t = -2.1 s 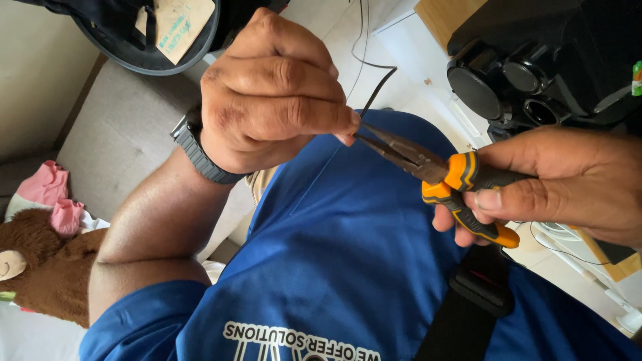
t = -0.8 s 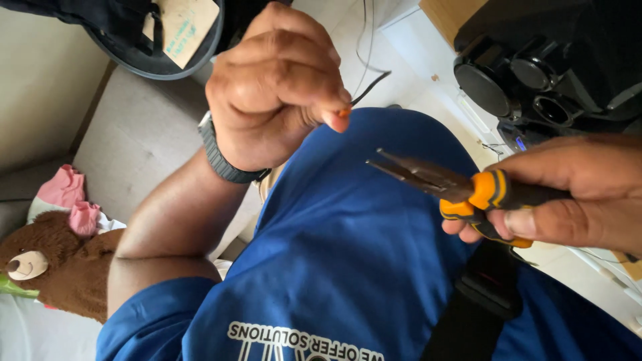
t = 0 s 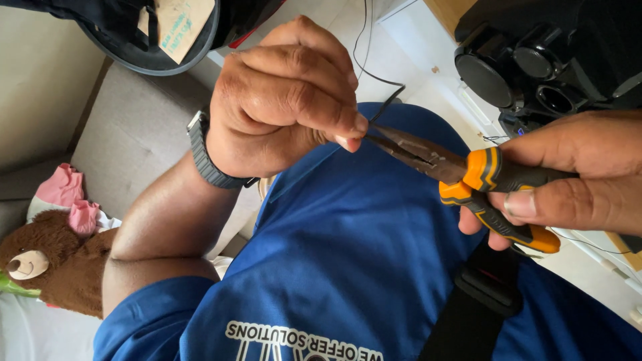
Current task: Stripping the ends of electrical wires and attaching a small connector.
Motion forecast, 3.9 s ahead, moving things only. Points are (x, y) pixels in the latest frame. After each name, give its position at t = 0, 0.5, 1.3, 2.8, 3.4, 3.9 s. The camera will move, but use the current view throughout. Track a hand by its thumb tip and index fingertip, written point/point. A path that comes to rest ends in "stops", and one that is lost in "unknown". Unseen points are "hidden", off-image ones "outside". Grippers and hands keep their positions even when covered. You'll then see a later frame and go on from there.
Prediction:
orange and gray needle-nose pliers: (463, 176) (460, 177) (468, 176) (446, 201) (453, 202) (451, 193)
thin black cable: (386, 105) (377, 94) (379, 95) (377, 116) (376, 114) (374, 109)
left hand: (365, 146)/(358, 136) (370, 149)/(361, 129) (381, 157)/(381, 143) (353, 173)/(344, 150) (359, 175)/(351, 152) (360, 171)/(351, 152)
right hand: (503, 204)/(468, 189) (497, 205)/(469, 193) (506, 200)/(475, 188) (509, 237)/(453, 210) (516, 233)/(471, 216) (521, 226)/(467, 209)

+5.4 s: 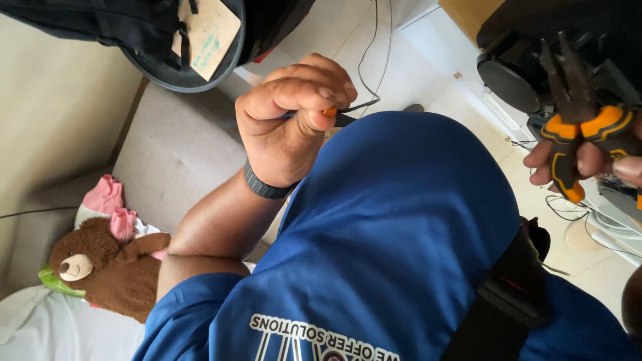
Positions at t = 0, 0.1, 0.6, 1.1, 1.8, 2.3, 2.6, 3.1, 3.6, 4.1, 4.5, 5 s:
orange and gray needle-nose pliers: (580, 115) (582, 112) outside outside outside stops
thin black cable: (361, 105) (359, 105) (374, 90) (383, 103) (349, 56) (354, 62) (346, 63) (341, 66) (347, 64) (347, 65) (346, 65) (433, 26)
small orange connector: (329, 112) (327, 107) (351, 63) (397, 64) (436, 114) (442, 122) (444, 126) (441, 132) (438, 117) (439, 127) (437, 130) (451, 107)
left hand: (330, 126)/(333, 107) (327, 119)/(329, 100) (350, 68)/(354, 58) (384, 74)/(396, 48) (422, 117)/(436, 74) (425, 131)/(434, 77) (421, 133)/(437, 81) (421, 134)/(432, 79) (412, 123)/(426, 69) (417, 126)/(437, 86) (413, 128)/(431, 91) (432, 106)/(444, 75)
right hand: (594, 161)/(571, 160) (591, 160)/(568, 157) (618, 90)/(635, 84) (614, 43)/outside (427, 124)/(444, 100) (433, 134)/(445, 112) (429, 126)/(447, 114) (424, 116)/(443, 117) (428, 127)/(446, 106) (437, 135)/(450, 119) (431, 134)/(443, 120) (449, 113)/(462, 99)

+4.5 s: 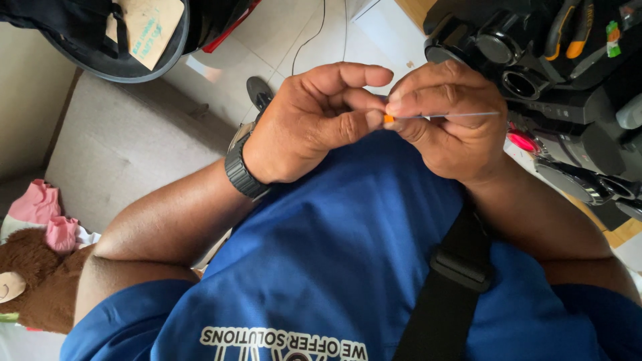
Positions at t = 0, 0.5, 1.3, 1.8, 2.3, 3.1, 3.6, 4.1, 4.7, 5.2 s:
thin black cable: (296, 56) (377, 17) (477, 86) (474, 105) (454, 14) outside (465, 5) (442, 7) (435, 10) (444, 3)
small orange connector: (388, 119) (400, 96) (478, 130) (507, 112) (485, 66) (456, 36) (445, 32) (457, 57) (462, 71) (460, 70)
left hand: (366, 118)/(380, 81) (382, 96)/(392, 66) (449, 127)/(472, 105) (484, 124)/(497, 95) (470, 79)/(475, 72) (447, 48)/(449, 42) (445, 44)/(446, 31) (452, 69)/(456, 57) (454, 85)/(455, 76) (445, 79)/(455, 29)
right hand: (383, 123)/(393, 110) (398, 103)/(410, 89) (469, 136)/(478, 124) (497, 118)/(506, 109) (480, 89)/(493, 69) (470, 73)/(468, 56) (516, 108)/(514, 97) (531, 69)/(537, 52) (464, 75)/(466, 65) (470, 75)/(471, 63)

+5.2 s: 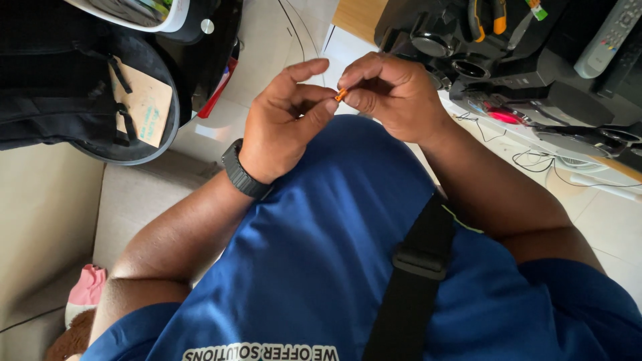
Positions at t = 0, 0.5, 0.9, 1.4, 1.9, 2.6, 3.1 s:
thin black cable: (302, 50) (295, 49) (297, 54) (285, 70) (329, 101) (294, 79) (287, 74)
small orange connector: (341, 95) (342, 100) (347, 104) (351, 114) (375, 124) hidden hidden
left hand: (331, 106)/(324, 65) (334, 110)/(318, 59) (334, 109)/(320, 72) (333, 113)/(328, 85) (323, 101)/(316, 71) (311, 118)/(311, 107) (281, 97)/(272, 83)
right hand: (350, 97)/(347, 87) (338, 105)/(341, 95) (342, 107)/(348, 98) (350, 122)/(354, 111) (377, 135)/(380, 127) (535, 31)/(540, 31) (457, 221)/(458, 184)

